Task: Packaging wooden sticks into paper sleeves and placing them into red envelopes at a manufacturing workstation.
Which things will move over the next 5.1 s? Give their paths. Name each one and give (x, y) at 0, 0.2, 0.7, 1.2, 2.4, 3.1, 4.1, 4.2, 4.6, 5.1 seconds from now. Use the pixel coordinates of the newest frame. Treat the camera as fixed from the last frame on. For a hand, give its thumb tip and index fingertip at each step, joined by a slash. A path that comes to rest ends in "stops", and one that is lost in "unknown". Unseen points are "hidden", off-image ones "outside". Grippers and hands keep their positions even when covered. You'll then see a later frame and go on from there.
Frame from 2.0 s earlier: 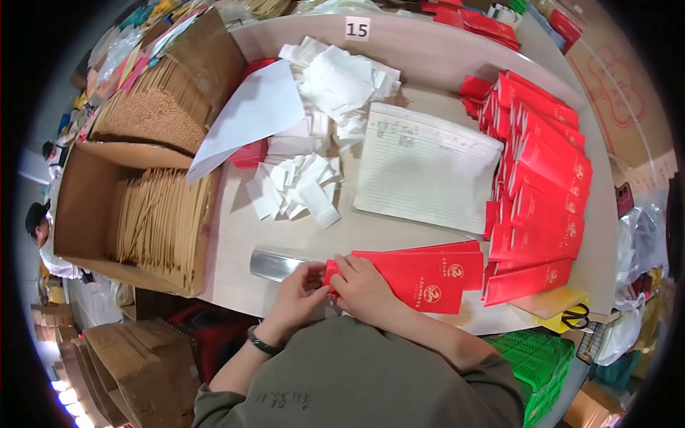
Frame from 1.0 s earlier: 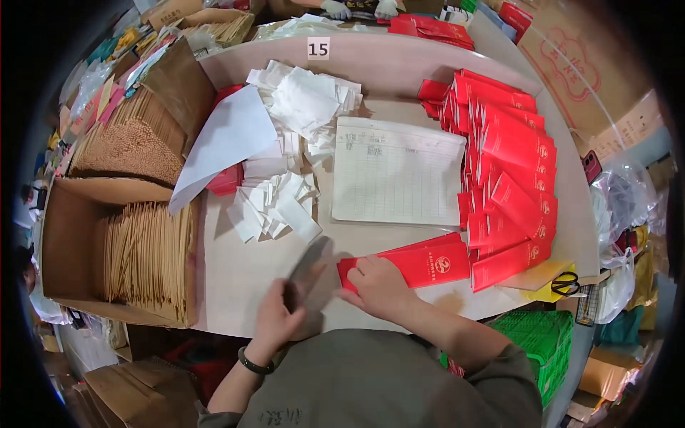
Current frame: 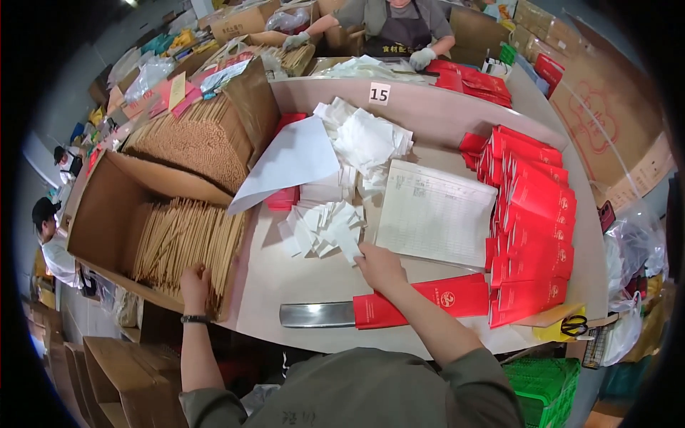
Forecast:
metal scoop: (319, 315) (319, 315) (319, 315) (319, 315) (346, 294) (322, 308) stops
red paper sleeve: (426, 301) (426, 301) (422, 302) (414, 315) (529, 274) stops
red paper sleeve: hidden hidden hidden (446, 295) (435, 298) (426, 297) (427, 295) (427, 295) (427, 295) (417, 305)
pair of wooden chopsticks: hidden hidden (269, 312) (331, 304) hidden hidden hidden hidden hidden hidden
pair of wooden chopsticks: hidden hidden hidden hidden hidden hidden (220, 254) (259, 259) (303, 284) (340, 306)
folded white napkin: (349, 244) (327, 289) (321, 310) (330, 298) hidden hidden hidden hidden hidden hidden
folded white napkin: hidden hidden hidden hidden hidden hidden (299, 241) (305, 256) (318, 309) (339, 301)
left hand: (206, 268)/(202, 269) (203, 266)/(202, 266) (258, 315)/(261, 312) (310, 303)/(305, 295) (327, 321)/(318, 296) (261, 283)/(249, 262) (210, 279)/(210, 273) (247, 294)/(247, 288) (269, 305)/(269, 305) (326, 309)/(322, 304)
right hand: (358, 255)/(366, 255) (349, 289)/(350, 283) (364, 327)/(367, 311) (360, 328)/(363, 308) (371, 313)/(384, 309) (353, 292)/(360, 293) (323, 254)/(321, 249) (336, 264)/(333, 260) (346, 321)/(339, 311) (360, 328)/(362, 310)

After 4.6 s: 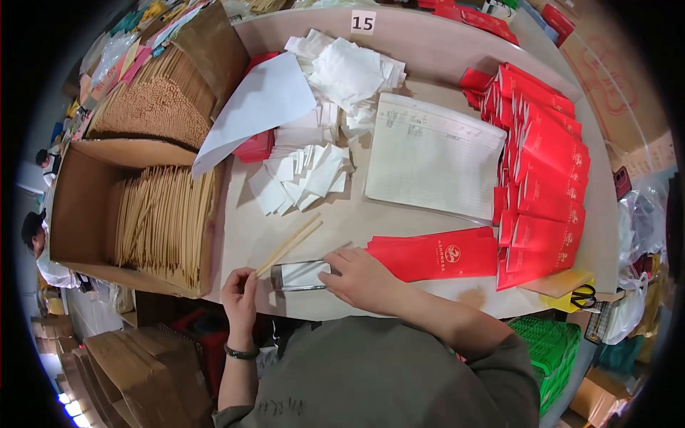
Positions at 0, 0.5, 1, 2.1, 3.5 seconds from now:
metal scoop: (308, 276) (308, 276) (315, 270) (336, 270) (308, 274)
red paper sleeve: (428, 257) (417, 266) (422, 276) (550, 201) (550, 201)
red paper sleeve: hidden hidden (453, 247) (442, 259) (419, 254)
pair of wooden chopsticks: (288, 246) (330, 269) hidden hidden hidden
folded white napkin: (305, 275) (329, 263) hidden hidden hidden
left hand: (253, 275)/(254, 274) (315, 274)/(310, 268) (325, 288)/(312, 250) (316, 300)/(309, 264) (256, 289)/(258, 287)
right hand: (337, 287)/(328, 276) (354, 293)/(356, 273) (355, 289)/(345, 274) (376, 259)/(385, 261) (362, 285)/(365, 269)

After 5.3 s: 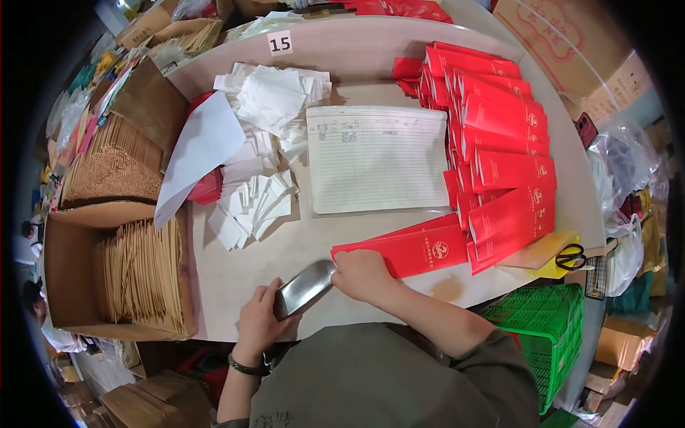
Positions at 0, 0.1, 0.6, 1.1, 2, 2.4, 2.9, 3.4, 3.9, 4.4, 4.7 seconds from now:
metal scoop: (303, 289) (299, 293) (264, 297) (252, 303) (252, 303) (252, 303) (252, 303) (274, 296) (339, 287) (304, 283) (302, 296)
red paper sleeve: (407, 254) (398, 253) (379, 261) (372, 271) (372, 271) (372, 271) (372, 273) (374, 276) hidden hidden hidden
pair of wooden chopsticks: hidden hidden hidden hidden (250, 266) (265, 259) hidden hidden hidden hidden hidden
left hand: (295, 312)/(277, 281) (303, 314)/(291, 275) (260, 303)/(239, 277) (173, 293)/(173, 292) (231, 308)/(234, 304) (244, 298)/(248, 300) (293, 292)/(290, 287) (299, 309)/(277, 276) (328, 331)/(326, 308) (298, 314)/(278, 289) (298, 320)/(286, 285)
right hand: (336, 275)/(343, 271) (329, 280)/(335, 273) (333, 282)/(337, 263) (256, 236)/(263, 229) (316, 291)/(314, 283) (302, 290)/(298, 281) (330, 304)/(331, 283) (321, 303)/(313, 291) (373, 279)/(372, 261) (334, 278)/(347, 274) (328, 278)/(338, 277)

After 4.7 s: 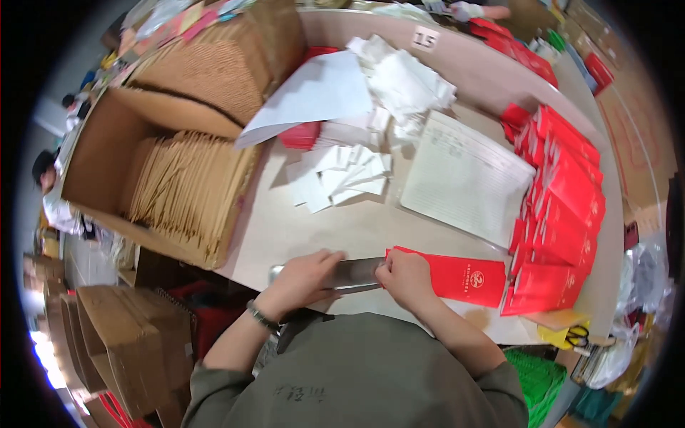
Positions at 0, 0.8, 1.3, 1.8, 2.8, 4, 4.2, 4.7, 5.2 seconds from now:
metal scoop: (349, 274) (333, 263) (333, 263) (333, 263) (333, 263) (337, 270) (350, 232) (372, 251) (361, 273)
red paper sleeve: (447, 277) (449, 277) (444, 277) (448, 274) (452, 275) (441, 287) (539, 239) hidden hidden
pair of wooden chopsticks: hidden hidden hidden (329, 256) (344, 269) hidden hidden hidden hidden
folded white napkin: (314, 193) (329, 247) (364, 260) (364, 260) (364, 260) hidden hidden hidden hidden
left hand: (337, 295)/(342, 257) (211, 213)/(209, 213) (208, 231)/(210, 225) (327, 259)/(327, 256) (320, 294)/(321, 299) (344, 283)/(347, 251) (332, 273)/(321, 253) (358, 295)/(359, 270) (352, 295)/(358, 252)
right hand: (383, 268)/(390, 270) (357, 253)/(359, 246) (387, 288)/(392, 275) (375, 283)/(381, 270) (388, 286)/(399, 269) (376, 288)/(374, 277) (457, 237)/(473, 235) (395, 278)/(409, 271) (389, 267)/(397, 270)

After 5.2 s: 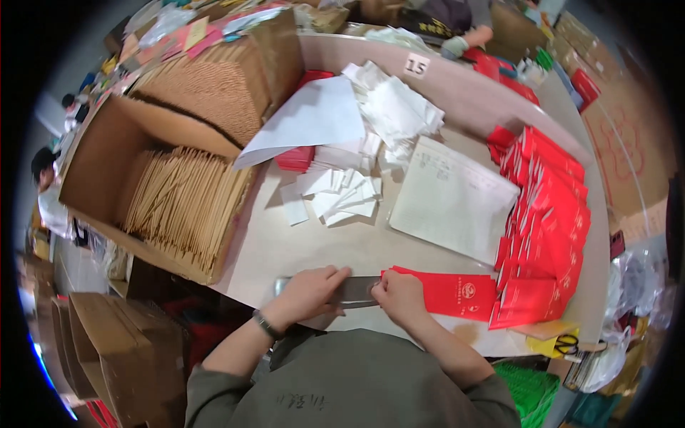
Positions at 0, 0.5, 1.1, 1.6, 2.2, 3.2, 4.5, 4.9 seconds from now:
metal scoop: (351, 290) (318, 282) (318, 282) (318, 282) (318, 282) (344, 269) (328, 286) (328, 286)
red paper sleeve: (442, 294) (447, 290) (447, 290) (436, 294) (424, 300) hidden hidden hidden
pair of wooden chopsticks: hidden hidden hidden (320, 284) (347, 275) hidden hidden hidden
folded white napkin: (293, 203) (294, 202) (339, 273) (335, 289) hidden hidden hidden hidden
left hand: (342, 312)/(348, 270) (209, 235)/(205, 228) (203, 231)/(198, 228) (265, 288)/(264, 285) (339, 282)/(336, 271) (333, 310)/(338, 287) (210, 236)/(207, 233) (202, 229)/(200, 229)
right hand: (378, 285)/(386, 287) (308, 219)/(315, 219) (363, 293)/(364, 286) (371, 303)/(375, 292) (362, 304)/(369, 283) (438, 292)/(449, 273) (339, 184)/(343, 181) (351, 183)/(353, 177)

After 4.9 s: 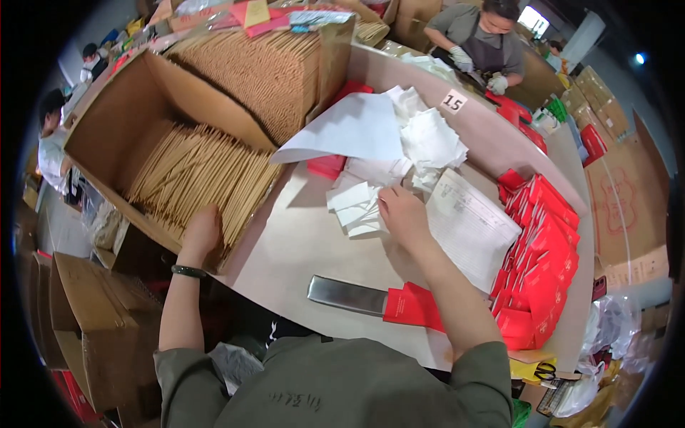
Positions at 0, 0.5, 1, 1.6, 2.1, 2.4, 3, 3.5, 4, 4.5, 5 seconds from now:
metal scoop: (348, 296) (348, 296) (348, 296) (348, 296) (358, 270) (421, 316) (370, 301) (333, 291) stops
red paper sleeve: (423, 310) (423, 310) (443, 318) (435, 327) (543, 286) (537, 290) stops
red paper sleeve: hidden hidden hidden (456, 313) (456, 313) (463, 319) (442, 314) (426, 315) (426, 315) (426, 315) (431, 318)
pair of wooden chopsticks: hidden (277, 224) (327, 300) hidden hidden hidden hidden hidden hidden hidden hidden
folded white napkin: hidden (373, 210) (352, 298) hidden hidden hidden hidden hidden hidden hidden hidden
folded white napkin: hidden hidden hidden hidden hidden hidden hidden hidden (370, 199) (339, 292) (353, 293)
folded white napkin: hidden hidden hidden hidden hidden hidden hidden hidden (359, 205) (361, 266) (361, 266)
left hand: (215, 217)/(213, 216) (265, 264)/(268, 261) (285, 293)/(286, 291) (373, 315)/(376, 293) (346, 306)/(337, 290) (379, 336)/(393, 312) (356, 319)/(372, 283) (287, 268)/(284, 245) (217, 219)/(215, 221) (204, 214)/(206, 209) (301, 292)/(303, 287)
right hand: (378, 202)/(381, 197) (384, 226)/(388, 227) (388, 321)/(399, 315) (376, 318)/(382, 307) (477, 287)/(487, 285) (398, 316)/(411, 304) (383, 309)/(391, 306) (380, 279)/(392, 268) (377, 221)/(381, 221) (366, 303)/(365, 297) (376, 321)/(385, 311)

